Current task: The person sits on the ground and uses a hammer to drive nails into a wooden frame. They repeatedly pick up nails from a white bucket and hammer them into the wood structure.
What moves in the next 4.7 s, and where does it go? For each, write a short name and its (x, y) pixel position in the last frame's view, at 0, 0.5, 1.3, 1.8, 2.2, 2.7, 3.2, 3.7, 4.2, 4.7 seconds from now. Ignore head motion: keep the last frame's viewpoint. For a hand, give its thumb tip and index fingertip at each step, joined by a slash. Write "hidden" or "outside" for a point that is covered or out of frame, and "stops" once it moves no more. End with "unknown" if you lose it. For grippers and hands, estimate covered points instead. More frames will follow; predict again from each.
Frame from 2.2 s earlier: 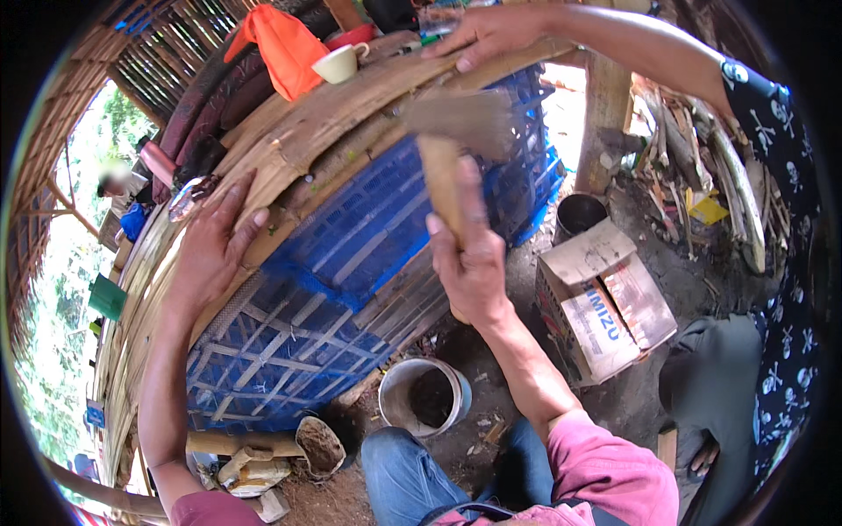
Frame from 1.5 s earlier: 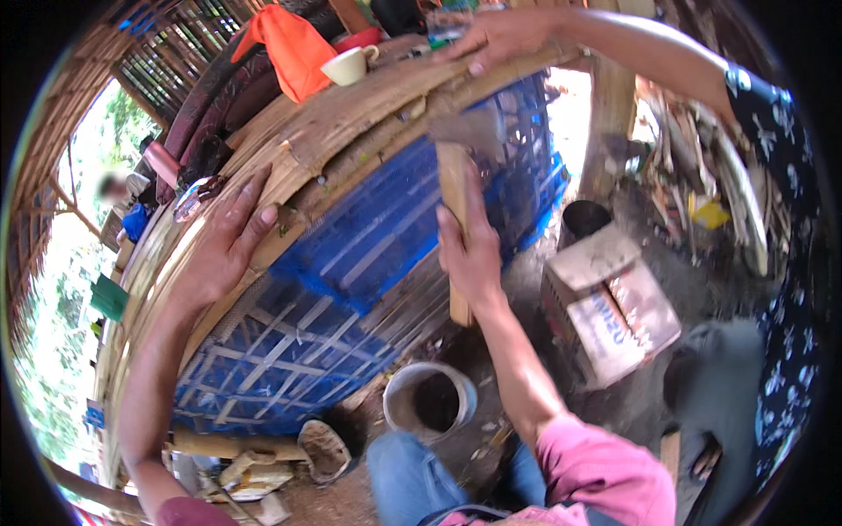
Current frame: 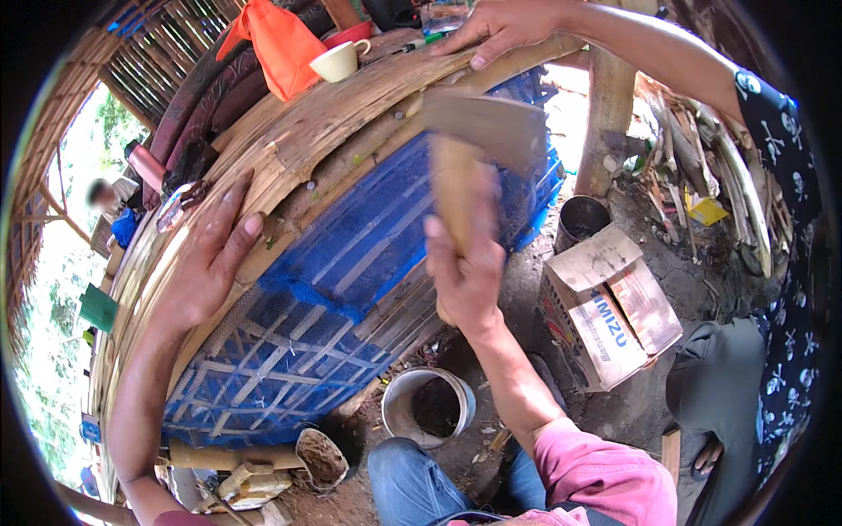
hatchet with wooden handle: (458, 184) (489, 192) (429, 209) (423, 196) (450, 344) (546, 441) (571, 394) (614, 363) (606, 337) (623, 327)
left hand: (261, 217)/(249, 174) (266, 214)/(250, 170) (276, 215)/(254, 166) (289, 205)/(268, 163) (254, 214)/(233, 170) (246, 262)/(218, 214) (413, 114)/(390, 71) (401, 97)/(393, 86) outside unknown
right hand: (429, 224)/(461, 176) (426, 210)/(472, 167) (424, 226)/(457, 174) (404, 233)/(444, 175) (465, 375)/(472, 323) (539, 452)/(547, 448) (570, 425)/(588, 395) (609, 391)/(629, 365) (626, 366)/(637, 343) (639, 344)/(648, 327)

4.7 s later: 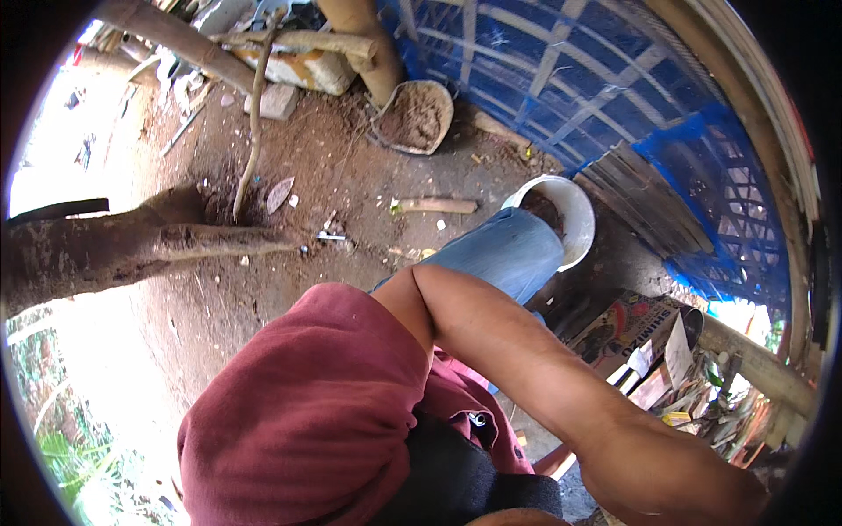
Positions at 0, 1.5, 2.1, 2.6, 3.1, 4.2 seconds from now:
hatchet with wooden handle: (621, 373) (617, 401) stops
short bamboo piece: (434, 205) (660, 293) (799, 293) (800, 292) (800, 296) (800, 300)
right hand: (611, 391)/(620, 395) (671, 315)/(673, 302) (795, 277)/(792, 295) (801, 283)/(795, 303) (800, 284)/(795, 305) (801, 291)/(794, 305)

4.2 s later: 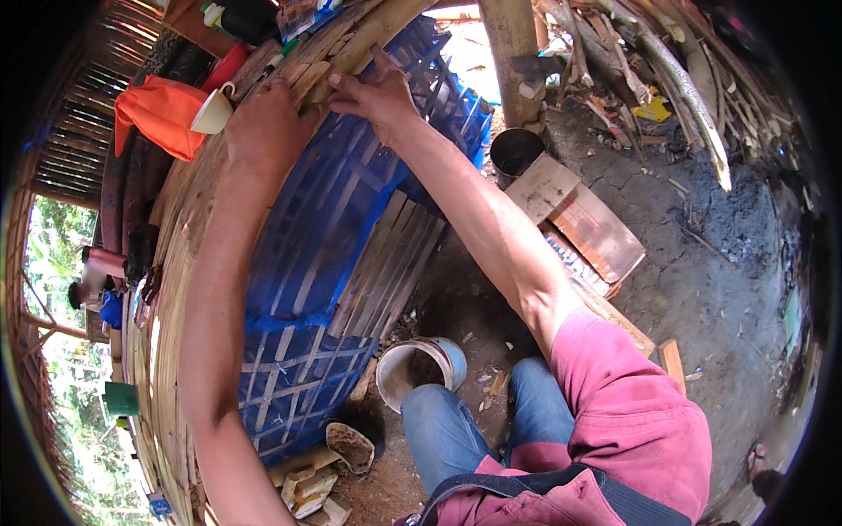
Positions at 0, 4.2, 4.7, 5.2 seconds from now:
right hand: (329, 80)/(376, 47) (444, 295)/(448, 295) (438, 292)/(436, 284) (420, 305)/(426, 298)

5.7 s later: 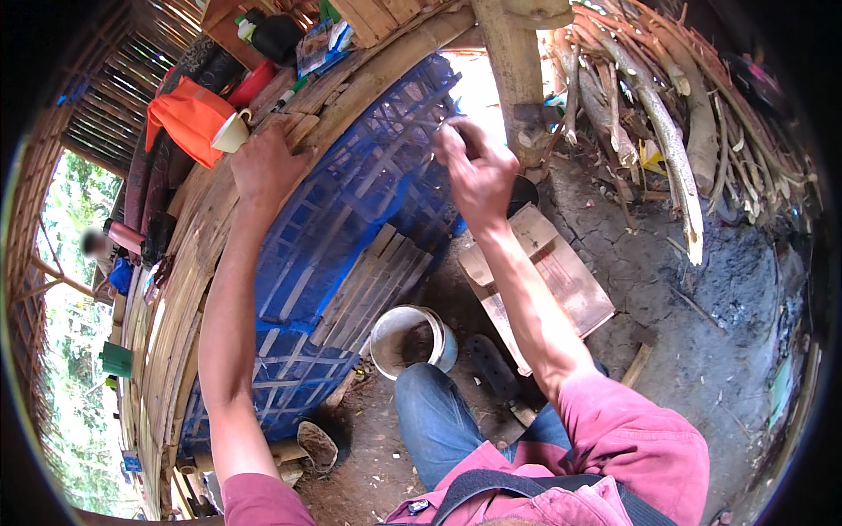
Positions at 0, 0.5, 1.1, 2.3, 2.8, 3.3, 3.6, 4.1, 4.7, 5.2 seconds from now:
hatchet with wooden handle: (637, 366) (637, 366) (637, 366) (637, 366) (637, 366) (637, 366) (629, 370) (634, 306) (430, 115) (456, 123)
short bamboo piece: (334, 116) (335, 118) (343, 111) hidden hidden hidden (370, 88) (382, 77) stops
metal nail: (430, 160) (385, 92) (375, 87) hidden hidden hidden hidden hidden (373, 92) (373, 91)
left hand: (310, 151)/(280, 135) (309, 154)/(279, 135) (313, 151)/(286, 110) unknown
right hand: (448, 128)/(445, 127) (406, 91)/(409, 87) (383, 91)/(385, 90) (540, 215)/(539, 204) (495, 431)/(495, 428) (617, 394)/(634, 391) (614, 391)/(638, 386) (600, 345)/(609, 317) (439, 176)/(442, 172) (438, 187)/(442, 178)

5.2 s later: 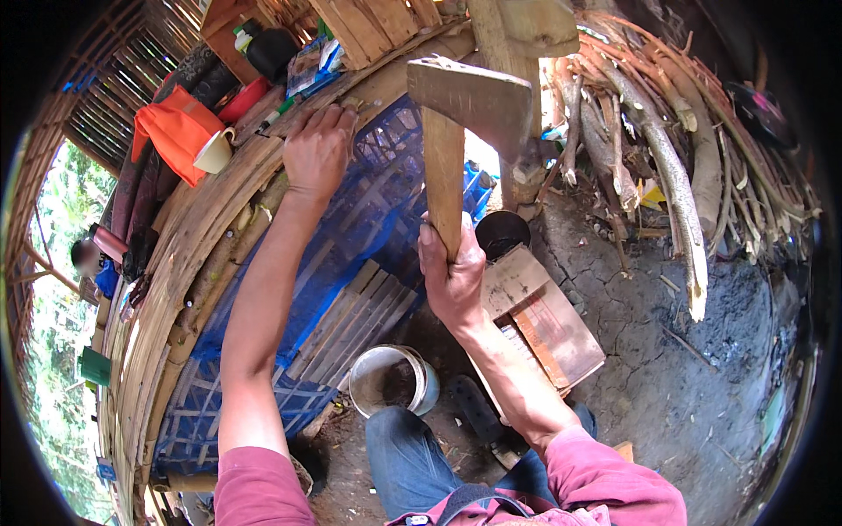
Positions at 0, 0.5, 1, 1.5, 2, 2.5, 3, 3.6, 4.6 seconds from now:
hatchet with wooden handle: (443, 155) (426, 155) (415, 135) (390, 115) (411, 128) (560, 129) (454, 120) (411, 111) (427, 107)
short bamboo piece: (362, 101) (359, 101) (361, 109) (349, 115) (338, 146) (359, 287) (336, 185) (324, 152) (331, 144)
metal nail: (358, 116) (358, 111) (359, 107) (381, 132) (404, 159) (416, 159) (431, 159) (380, 148) (393, 136)
left hand: (349, 127)/(349, 112) (353, 129)/(352, 116) (335, 131)/(348, 79) (327, 145)/(334, 104) (335, 203)/(327, 147) (375, 324)/(364, 310) (332, 220)/(297, 199) (313, 183)/(301, 165) (326, 170)/(314, 151)
right hand: (420, 227)/(425, 216) (419, 228)/(420, 229) (373, 168)/(392, 158) (345, 139)/(365, 119) (371, 144)/(372, 145) (529, 123)/(523, 133) (401, 161)/(401, 157) (358, 151)/(357, 149) (367, 139)/(365, 138)

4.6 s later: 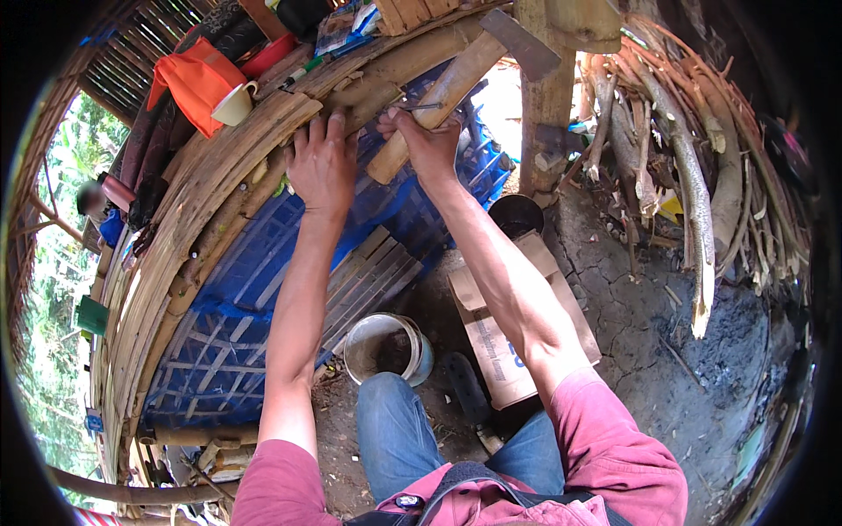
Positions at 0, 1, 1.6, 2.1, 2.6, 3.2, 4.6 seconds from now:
hatchet with wooden handle: (455, 83) (495, 85) (459, 67) (437, 59) (435, 55) (440, 62) (445, 99)
short bamboo piece: (355, 108) (363, 97) (362, 93) (365, 86) (365, 87) (372, 83) (362, 81)
metal nail: (420, 107) (456, 104) (425, 86) (412, 78) (406, 79) (393, 97) (373, 84)
left hand: (347, 133)/(338, 112) (348, 133)/(352, 98) (346, 129)/(354, 94) (357, 123)/(356, 95) (371, 107)/(370, 93) (370, 101)/(367, 87) (367, 91)/(363, 84)
right hand: (393, 107)/(392, 106) (422, 99)/(420, 100) (396, 85)/(394, 83) (385, 84)/(383, 84) (382, 89)/(383, 89) (387, 101)/(394, 98) (452, 161)/(462, 148)

